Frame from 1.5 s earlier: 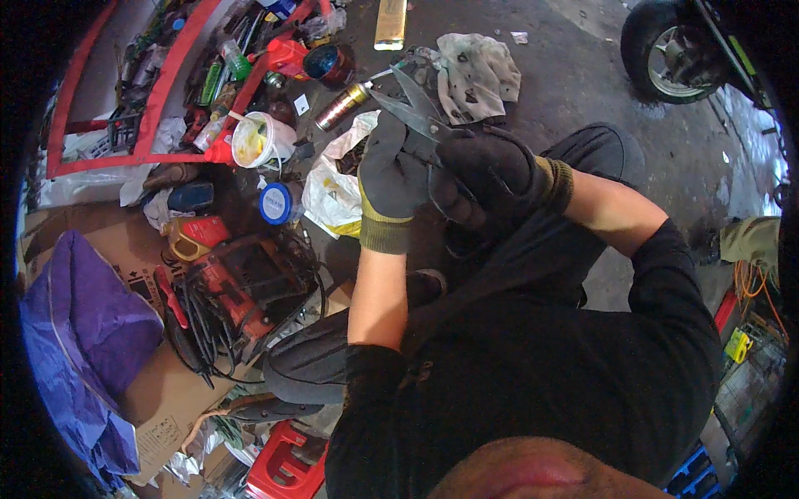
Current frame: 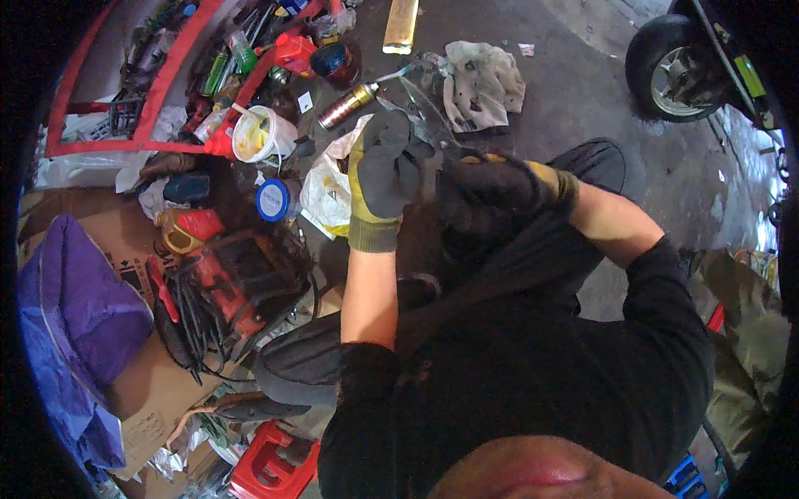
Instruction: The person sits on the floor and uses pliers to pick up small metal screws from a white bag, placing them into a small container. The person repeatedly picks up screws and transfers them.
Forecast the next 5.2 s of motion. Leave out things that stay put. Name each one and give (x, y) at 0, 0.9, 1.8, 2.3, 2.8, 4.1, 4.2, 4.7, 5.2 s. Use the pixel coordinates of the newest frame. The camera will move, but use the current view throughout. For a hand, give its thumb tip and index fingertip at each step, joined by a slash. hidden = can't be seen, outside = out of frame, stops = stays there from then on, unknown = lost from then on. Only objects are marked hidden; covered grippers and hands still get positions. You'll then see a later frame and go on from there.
large metal scissors: (442, 137) (451, 132) (440, 125) (439, 125) (432, 133) (461, 92) (463, 101) (444, 135) (476, 116)
left hand: (398, 128)/(402, 118) (410, 130)/(410, 110) (394, 121)/(401, 122) (417, 140)/(415, 110) (398, 155)/(405, 137) (398, 123)/(392, 100) (394, 120)/(391, 95) (401, 121)/(399, 89) (356, 117)/(362, 107)
right hand: (462, 177)/(450, 200) (481, 188)/(440, 178) (499, 215)/(454, 162) (468, 197)/(446, 151) (470, 208)/(444, 161) (476, 105)/(465, 134) (475, 108)/(446, 147) (447, 193)/(436, 147) (468, 169)/(458, 117)

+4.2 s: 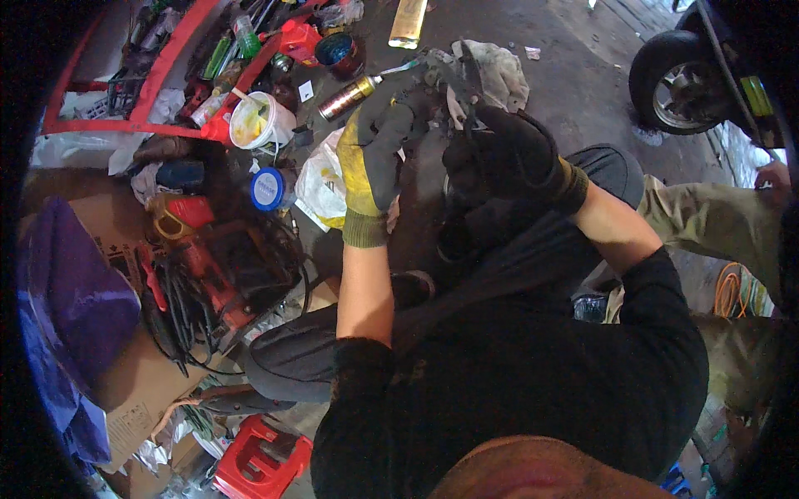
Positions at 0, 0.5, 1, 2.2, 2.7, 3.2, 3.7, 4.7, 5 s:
large metal scissors: (474, 99) (454, 130) (485, 114) (425, 139) (362, 116) (409, 180) (393, 137) (403, 155) (404, 148)
white plastic bag of screws: (325, 182) (325, 182) (325, 182) (363, 168) (315, 189) (357, 234) (344, 209) (349, 206) (359, 207)
left hand: (404, 112)/(402, 87) (410, 113)/(410, 82) (361, 108)/(366, 99) (324, 150)/(320, 151) (259, 194)/(261, 198) (317, 262)/(311, 252) (327, 207)/(322, 182) (357, 215)/(350, 178) (362, 207)/(355, 180)
right hand: (486, 106)/(454, 143) (452, 189)/(447, 142) (474, 167)/(466, 114) (411, 157)/(414, 151) (362, 159)/(357, 152) (401, 186)/(391, 186) (400, 168)/(382, 151) (398, 171)/(387, 142) (414, 166)/(402, 146)

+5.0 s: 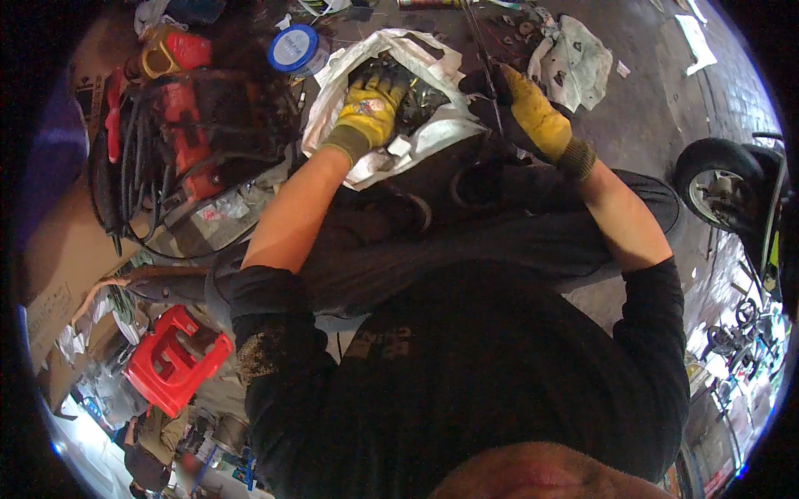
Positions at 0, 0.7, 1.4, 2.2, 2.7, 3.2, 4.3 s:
large metal scissors: (487, 72) (489, 67) (588, 69) (493, 99) (508, 92) (526, 99) (516, 102)
white plastic bag of screws: (397, 105) (400, 96) (404, 93) (426, 82) stops
left hand: (396, 107)/(402, 76) (404, 98)/(413, 85) (393, 103)/(406, 88) (425, 67)/(426, 58) (490, 60)/(491, 54) (525, 71)/(508, 58) (508, 85)/(503, 70)
right hand: (489, 95)/(485, 70) (494, 93)/(492, 70) (558, 90)/(547, 70) (508, 130)/(503, 89) (531, 115)/(530, 90) (536, 119)/(535, 105) (517, 124)/(520, 111)

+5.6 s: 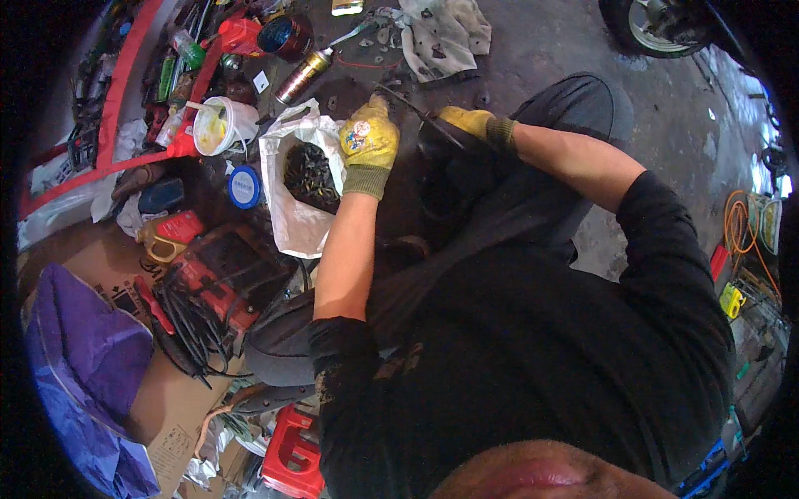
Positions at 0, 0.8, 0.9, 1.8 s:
left hand: (384, 117)/(378, 110) (376, 108)/(391, 104) (374, 110)/(390, 108) (355, 116)/(369, 113)
right hand: (440, 147)/(426, 132) (432, 131)/(420, 115) (434, 136)/(416, 123) (430, 128)/(422, 111)

